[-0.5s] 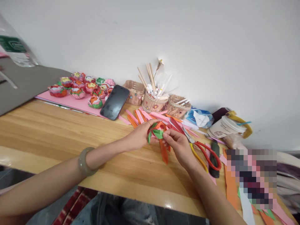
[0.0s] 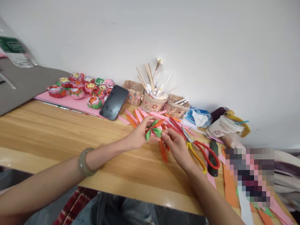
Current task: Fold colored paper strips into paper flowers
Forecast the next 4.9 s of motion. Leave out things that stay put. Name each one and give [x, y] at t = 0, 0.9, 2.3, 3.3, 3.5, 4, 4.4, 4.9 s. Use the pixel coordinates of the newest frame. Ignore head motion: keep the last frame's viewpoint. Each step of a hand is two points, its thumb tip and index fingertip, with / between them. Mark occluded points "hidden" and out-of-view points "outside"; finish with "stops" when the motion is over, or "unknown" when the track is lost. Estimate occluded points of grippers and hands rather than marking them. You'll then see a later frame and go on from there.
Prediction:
multicolored folded paper flower: [155, 132] [160, 142] [160, 144] [156, 131] [156, 131] [162, 139] [158, 144] [156, 145]
left hand: [162, 141]/[158, 121] [160, 132]/[162, 134] [162, 138]/[164, 138] [164, 142]/[158, 125] [163, 141]/[157, 124] [160, 131]/[162, 134] [161, 137]/[160, 137] [155, 138]/[155, 136]
right hand: [161, 132]/[163, 140] [165, 133]/[166, 136] [167, 139]/[161, 140] [160, 134]/[163, 141] [159, 135]/[162, 142] [168, 131]/[166, 132] [160, 137]/[162, 136] [159, 138]/[160, 139]

